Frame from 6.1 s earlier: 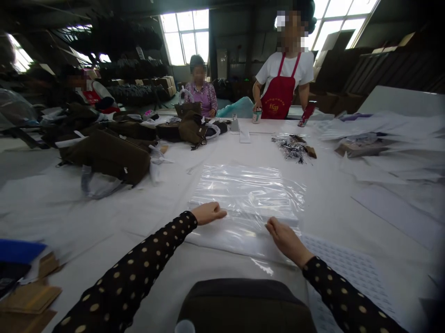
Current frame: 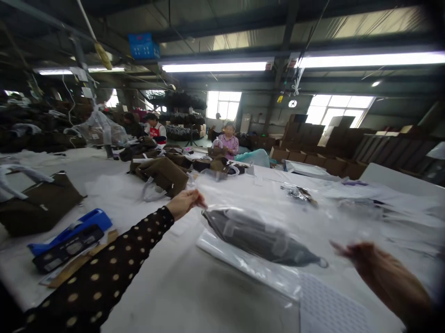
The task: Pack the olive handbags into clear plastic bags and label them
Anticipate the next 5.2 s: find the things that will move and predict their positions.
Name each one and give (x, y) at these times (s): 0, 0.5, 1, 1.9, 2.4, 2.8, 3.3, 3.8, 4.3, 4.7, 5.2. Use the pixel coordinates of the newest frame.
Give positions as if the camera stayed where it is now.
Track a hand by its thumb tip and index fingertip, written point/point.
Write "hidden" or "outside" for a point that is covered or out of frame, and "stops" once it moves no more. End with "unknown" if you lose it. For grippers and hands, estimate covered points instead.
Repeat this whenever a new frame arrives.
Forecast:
olive handbag: (259, 238) (240, 293) (239, 282) stops
clear plastic bag: (263, 236) (240, 314) (237, 322) stops
sheet of label stickers: (334, 310) (334, 310) (334, 310) outside outside outside outside outside outside outside outside
small white label sticker: hidden hidden hidden hidden hidden hidden outside outside outside (244, 263) (225, 249)
left hand: (201, 193)/(203, 203) (179, 319)/outside (225, 310)/(229, 314) (315, 327)/(312, 313) outside/(322, 314) outside/(329, 331) outside (322, 321)/(317, 321) (322, 317)/(317, 308) (234, 285)/(240, 275) (224, 270)/(224, 256)

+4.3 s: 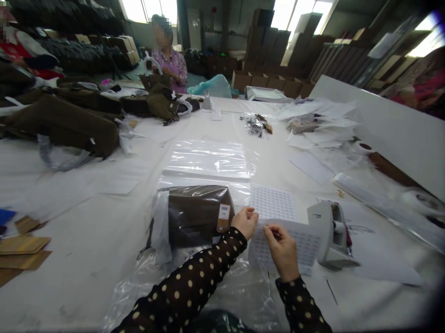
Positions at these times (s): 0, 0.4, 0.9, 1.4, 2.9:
olive handbag: (193, 217) (193, 217) (193, 217) (193, 217) (179, 220)
clear plastic bag: (189, 245) (189, 245) (189, 245) (189, 245) (199, 227)
sheet of label stickers: (286, 246) (271, 230) stops
small white label sticker: (264, 227) (189, 204) (174, 197) (174, 194) hidden
left hand: (260, 216)/(257, 212) (179, 227)/(184, 217) (172, 216)/(172, 204) (173, 217)/(172, 204) outside/(66, 235)
right hand: (267, 229)/(268, 231) (190, 202)/(195, 206) (174, 196)/(177, 198) (172, 193)/(178, 195) (255, 167)/(255, 180)

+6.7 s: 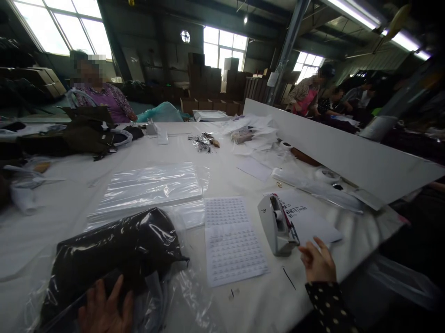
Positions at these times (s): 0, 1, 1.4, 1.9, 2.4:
olive handbag: (111, 259) (112, 271) (120, 268) (120, 268) (112, 298)
clear plastic bag: (122, 276) (121, 309) (116, 315) (117, 327) outside
left hand: (131, 291)/(122, 271) (127, 304)/(124, 283) outside outside outside
right hand: (299, 239)/(305, 236) (113, 261)/(120, 245) (205, 267)/(193, 291) (185, 278)/(180, 277) (153, 328)/(162, 324)

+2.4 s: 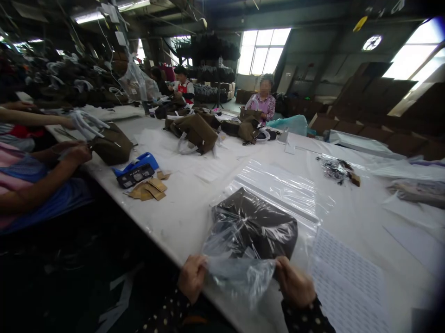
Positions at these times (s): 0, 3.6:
clear plastic bag: (247, 250) (246, 241)
left hand: (207, 264)/(209, 271) (227, 247)/(224, 230)
right hand: (276, 269)/(274, 273) (266, 226)/(268, 218)

